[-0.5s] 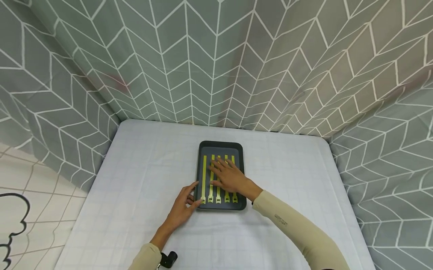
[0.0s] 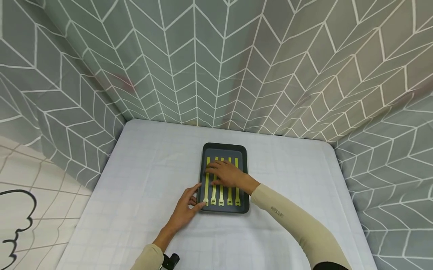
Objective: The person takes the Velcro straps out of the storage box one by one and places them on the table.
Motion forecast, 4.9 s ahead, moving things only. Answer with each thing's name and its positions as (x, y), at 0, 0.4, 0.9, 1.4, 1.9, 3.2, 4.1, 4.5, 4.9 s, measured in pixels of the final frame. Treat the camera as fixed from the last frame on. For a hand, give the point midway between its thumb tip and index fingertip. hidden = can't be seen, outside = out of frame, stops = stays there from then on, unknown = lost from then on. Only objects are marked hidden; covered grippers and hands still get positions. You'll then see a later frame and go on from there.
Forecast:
yellow Velcro strap: (207, 181) (207, 181) (206, 182) (206, 182) (206, 183) (229, 164) (261, 161) (274, 169) (282, 175)
right hand: (205, 179) (204, 180) (203, 184) (204, 184) (204, 181) (229, 164) (260, 162) (273, 169) (282, 175)

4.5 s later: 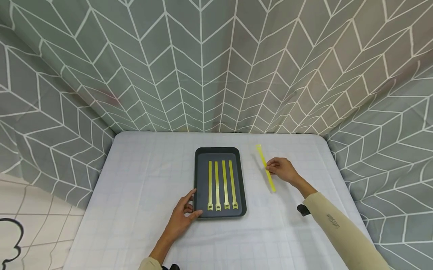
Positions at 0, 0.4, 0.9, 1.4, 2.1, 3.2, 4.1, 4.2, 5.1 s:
yellow Velcro strap: (267, 168) (276, 173) (282, 177) stops
right hand: (266, 168) (276, 173) (283, 177) (286, 177) (287, 178) (278, 169) (256, 168) (252, 168) (226, 167)

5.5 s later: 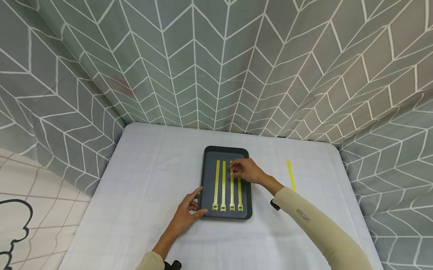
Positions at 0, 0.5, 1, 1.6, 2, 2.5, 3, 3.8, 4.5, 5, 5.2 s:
yellow Velcro strap: (216, 184) (216, 184) (216, 184) (216, 184) (216, 185) (216, 184) (216, 183) (220, 170) (236, 161) (254, 164) (261, 168)
right hand: (230, 174) (221, 180) (214, 181) (212, 187) (213, 187) (212, 186) (214, 183) (219, 172) (235, 162) (252, 164) (259, 166)

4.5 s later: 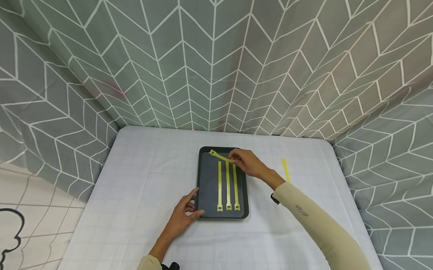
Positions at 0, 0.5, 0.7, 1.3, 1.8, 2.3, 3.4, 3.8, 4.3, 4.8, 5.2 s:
yellow Velcro strap: (231, 160) (248, 164) (256, 166) (267, 174) (275, 180) stops
right hand: (229, 161) (246, 163) (253, 165) (266, 172) (275, 177) (277, 177) (277, 175) (269, 171) (255, 166) (238, 168) (228, 174)

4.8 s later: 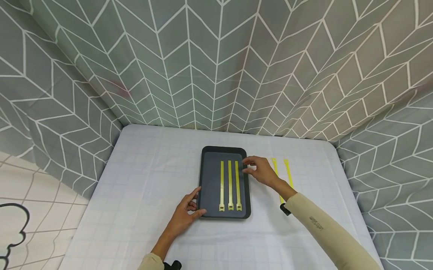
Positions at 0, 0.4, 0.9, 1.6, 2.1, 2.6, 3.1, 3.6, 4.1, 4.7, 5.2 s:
yellow Velcro strap: (222, 185) (222, 185) (222, 185) (221, 184) (220, 185) (220, 182) (223, 177) (232, 168) (248, 166) (257, 173) (264, 176)
right hand: (241, 168) (230, 174) (219, 183) (218, 189) (217, 187) (216, 185) (222, 179) (230, 170) (246, 166) (257, 170) (264, 174)

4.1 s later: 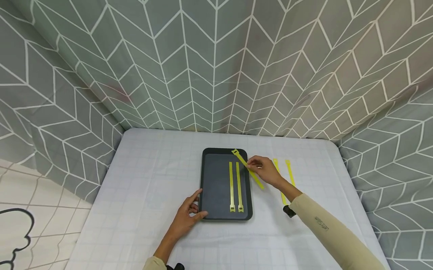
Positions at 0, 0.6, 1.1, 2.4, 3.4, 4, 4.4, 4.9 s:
yellow Velcro strap: (248, 167) (258, 174) (264, 176) (270, 181) stops
right hand: (246, 167) (258, 171) (265, 175) (271, 180) (271, 179) (272, 179) (266, 174) (257, 172)

